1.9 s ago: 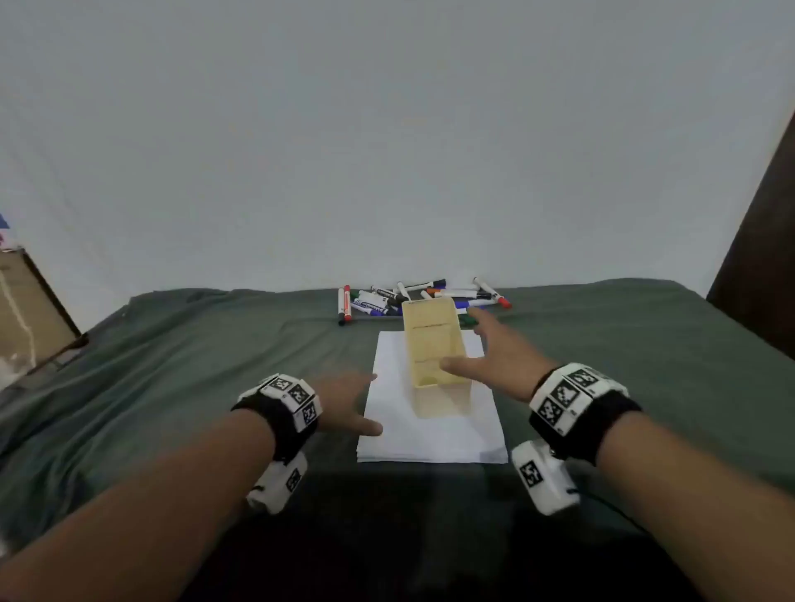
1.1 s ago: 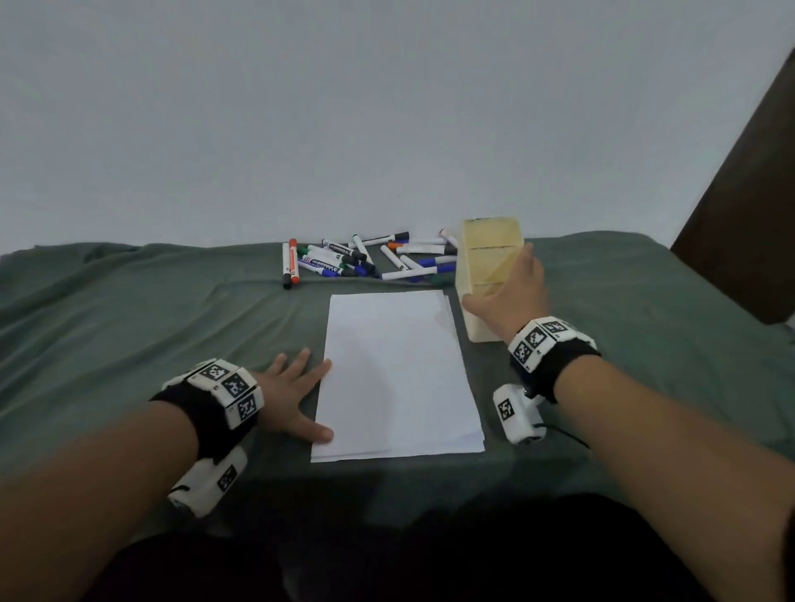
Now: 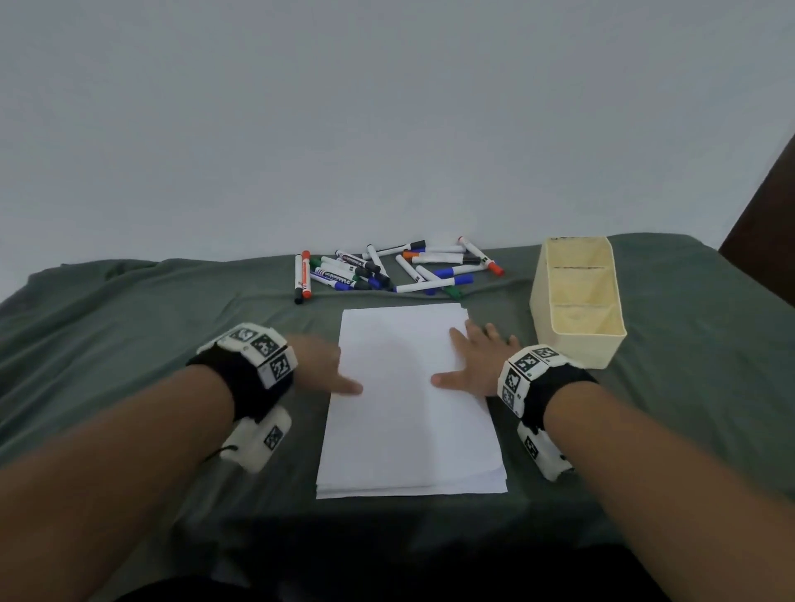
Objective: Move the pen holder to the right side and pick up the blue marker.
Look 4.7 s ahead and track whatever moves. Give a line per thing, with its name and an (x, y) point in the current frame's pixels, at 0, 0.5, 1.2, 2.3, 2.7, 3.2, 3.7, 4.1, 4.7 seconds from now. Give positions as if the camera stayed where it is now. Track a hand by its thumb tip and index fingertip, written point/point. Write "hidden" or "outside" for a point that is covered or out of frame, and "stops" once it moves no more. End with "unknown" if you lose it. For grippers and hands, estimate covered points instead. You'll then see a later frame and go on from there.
blue marker: (434, 284) (434, 284) (436, 274) (439, 329) (425, 330) (426, 329) (426, 329) (426, 329) (428, 310)
blue marker cap: (463, 279) (463, 279) (458, 285) hidden hidden (278, 330) (264, 345) (262, 344) (257, 343)
left hand: (363, 388)/(331, 374) (412, 293)/(400, 289) (410, 282)/(404, 278) (407, 338)/(400, 337) (400, 341)/(395, 331) (270, 329)/(279, 327) (258, 341)/(270, 333) (260, 349)/(268, 338) (348, 400)/(332, 342)
right hand: (432, 377)/(454, 328) (431, 378)/(452, 327) (431, 369)/(455, 326) (433, 339)/(422, 328) (434, 339)/(423, 329) (441, 336)/(434, 326) (441, 336)/(435, 326) (441, 335)/(436, 325) (446, 333)/(433, 320)

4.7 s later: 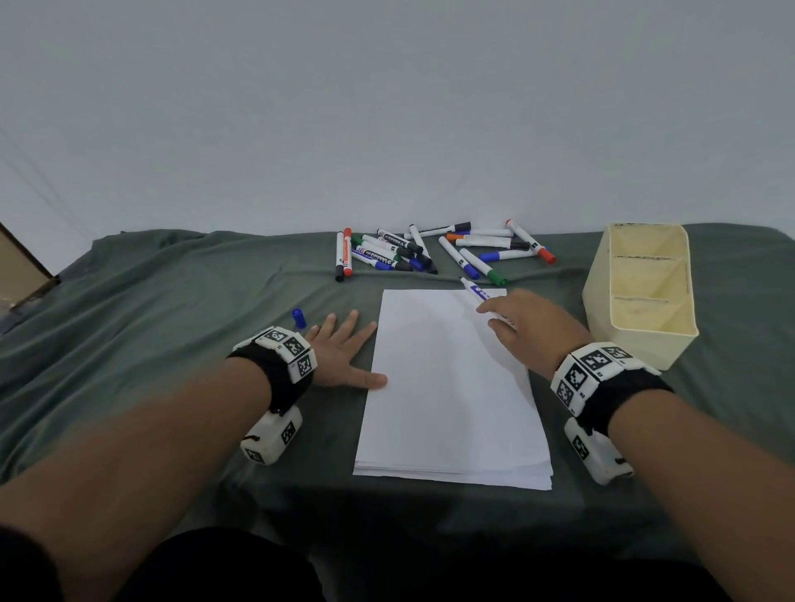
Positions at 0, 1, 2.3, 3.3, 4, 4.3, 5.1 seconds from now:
blue marker: (482, 295) (427, 267) (432, 271) (436, 271) (449, 264) (442, 288) (418, 295)
left hand: (386, 382)/(372, 323) (388, 385)/(381, 327) (388, 387)/(381, 327) (387, 387)/(381, 327) (387, 386)/(381, 328) (387, 387)/(381, 328) (309, 314)/(309, 310)
right hand: (492, 321)/(478, 306) (405, 274)/(406, 275) (409, 274)/(411, 278) (417, 274)/(419, 276) (422, 264)/(423, 265) (417, 283)/(423, 284) (416, 295)/(419, 291)

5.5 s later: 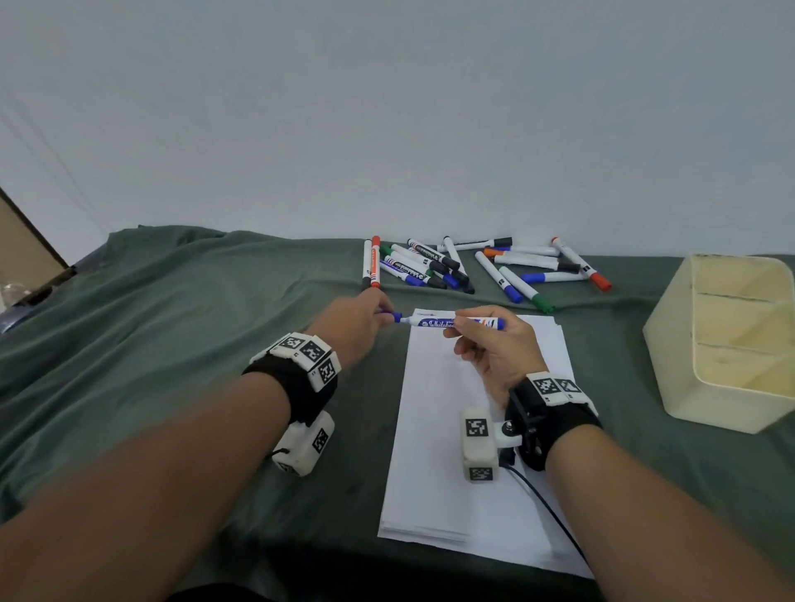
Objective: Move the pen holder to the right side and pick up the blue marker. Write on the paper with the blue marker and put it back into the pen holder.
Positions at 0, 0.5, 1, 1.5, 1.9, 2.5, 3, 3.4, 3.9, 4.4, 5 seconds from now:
blue marker: (453, 321) (459, 321) (476, 303) (706, 181) (731, 240) (698, 258) stops
blue marker cap: (396, 318) (410, 320) (435, 295) (655, 227) hidden hidden hidden hidden hidden hidden hidden
black marker: (366, 264) (366, 264) (366, 264) (366, 264) (366, 264) (366, 264) (366, 264) (367, 260) (362, 246) (475, 312) (473, 318)
black marker cap: (365, 284) (365, 284) (365, 284) (365, 284) (365, 284) (365, 284) (365, 284) (365, 282) (403, 293) (457, 309) (397, 315)
left hand: (388, 312)/(386, 311) (403, 312)/(403, 318) (446, 368)/(403, 314) (450, 365)/(406, 311) (446, 366)/(405, 311) (449, 368)/(409, 312) (434, 321)/(396, 314) (373, 294)/(364, 267) (350, 271)/(354, 265) (455, 316)/(464, 309) (460, 321)/(453, 314)
right hand: (456, 321)/(456, 318) (456, 320)/(459, 318) (478, 309)/(488, 301) (714, 171)/(766, 93) (722, 248)/(722, 211) (478, 347)/(495, 289) (468, 374)/(483, 322) (469, 373)/(482, 321) (476, 351)/(486, 314) (496, 321)/(505, 329) (485, 325)/(490, 328)

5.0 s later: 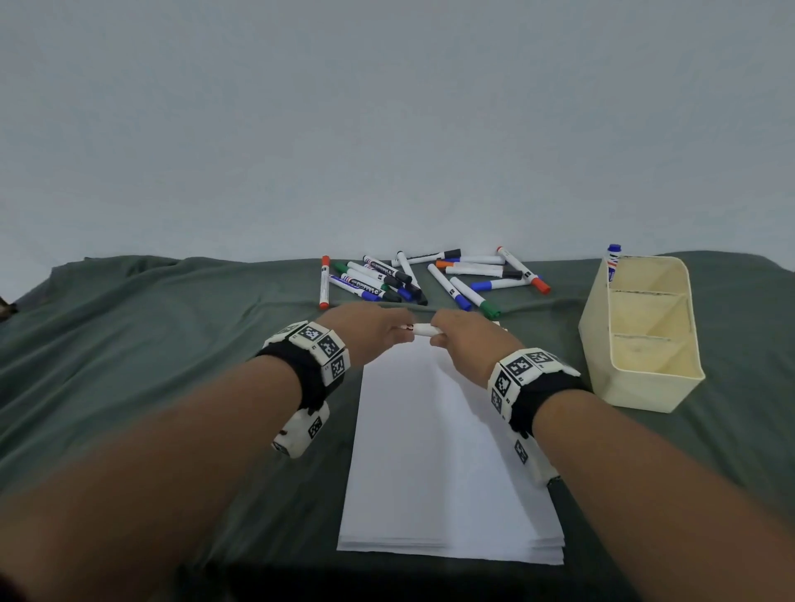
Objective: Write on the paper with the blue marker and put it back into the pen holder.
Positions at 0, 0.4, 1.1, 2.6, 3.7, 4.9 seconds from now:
black marker: (424, 329) (429, 333) (431, 329) (408, 318) (409, 321) (420, 320)
black marker cap: (350, 331) (320, 337) (293, 344) stops
left hand: (410, 333)/(405, 326) (312, 336)/(319, 338) (380, 389)/(376, 341) (379, 400)/(364, 342) stops
right hand: (435, 335)/(440, 337) (446, 340)/(455, 340) (445, 337)/(455, 336) (395, 316)/(397, 315) (402, 318)/(406, 319) (413, 322)/(413, 322)

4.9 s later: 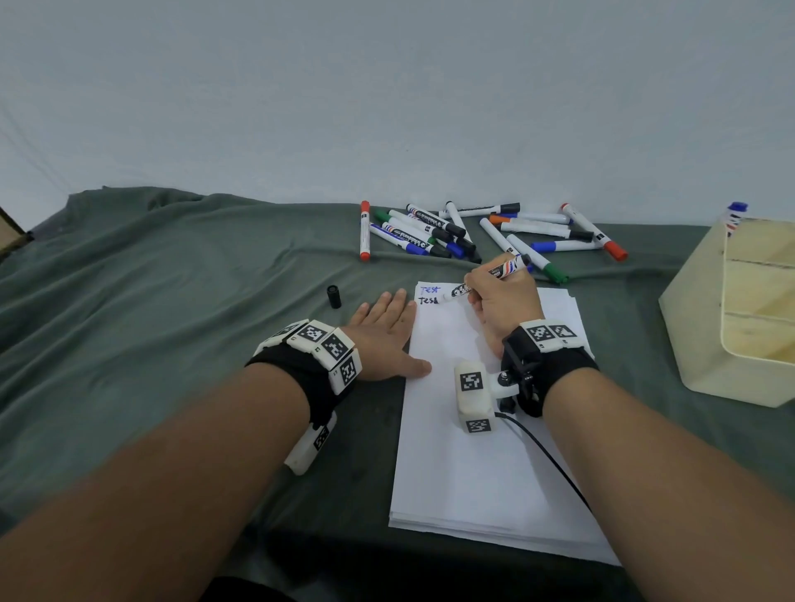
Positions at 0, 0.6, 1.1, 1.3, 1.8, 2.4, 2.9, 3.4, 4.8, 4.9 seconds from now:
black marker: (486, 278) (497, 271) (555, 298) (551, 301) (542, 304) (529, 307) (523, 309) (526, 307) hidden hidden
black marker cap: (333, 297) (333, 297) (333, 297) (333, 297) (383, 294) (450, 292) (468, 299) (477, 296) hidden hidden
left hand: (427, 367)/(412, 301) (427, 367)/(412, 302) (425, 365)/(411, 301) (426, 367)/(412, 301) (357, 298)/(364, 276) (438, 289)/(441, 288) (449, 295)/(460, 297) (469, 338)/(447, 277) (462, 344)/(430, 291) (462, 344)/(430, 291)
right hand: (470, 281)/(470, 281) (478, 267)/(482, 268) (542, 286)/(548, 294) (542, 290)/(547, 297) (537, 302)/(537, 296) (529, 306)/(539, 303) (526, 311)/(535, 306) (529, 308)/(540, 308) (726, 216)/(730, 171) (669, 220)/(688, 161)

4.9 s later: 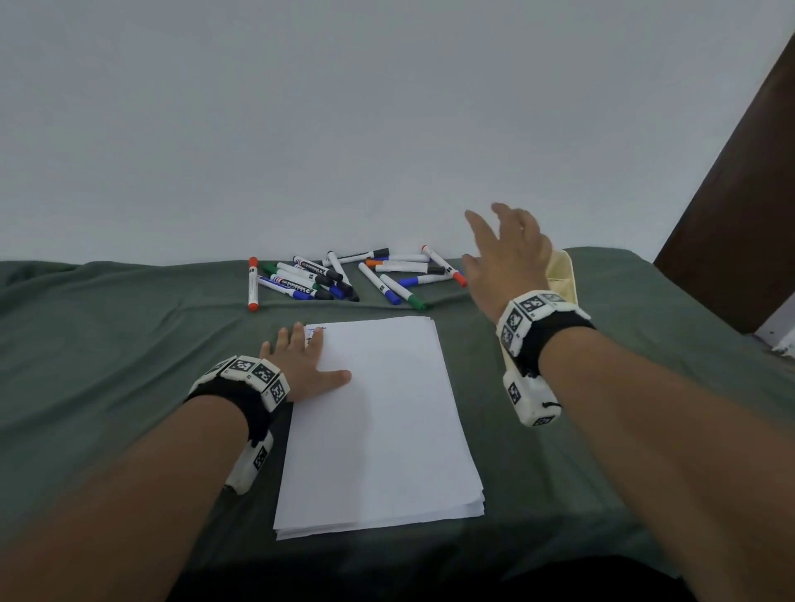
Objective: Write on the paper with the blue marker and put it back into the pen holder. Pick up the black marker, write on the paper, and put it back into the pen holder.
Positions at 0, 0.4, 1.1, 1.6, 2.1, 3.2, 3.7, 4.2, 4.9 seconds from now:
red marker: (252, 284) (252, 284) (253, 275) (234, 282) (343, 318) (352, 328) (345, 330) (350, 326) (374, 286)
red marker cap: (252, 307) (252, 307) hidden hidden hidden hidden (214, 337) (208, 342) (200, 348)
left hand: (346, 372)/(316, 330) (347, 372)/(318, 328) (262, 307)/(256, 299) (215, 311)/(218, 307) (312, 326)/(315, 320) (334, 333)/(333, 330) (206, 340)/(220, 338) (225, 348)/(226, 321) (315, 405)/(296, 342)
right hand: (470, 256)/(473, 215) (362, 356)/(373, 312) (359, 365)/(370, 327) (357, 356)/(371, 319) (362, 333)/(354, 308) (363, 335)/(356, 328) (367, 337)/(365, 329) (369, 332)/(371, 328) (373, 310)/(360, 282)

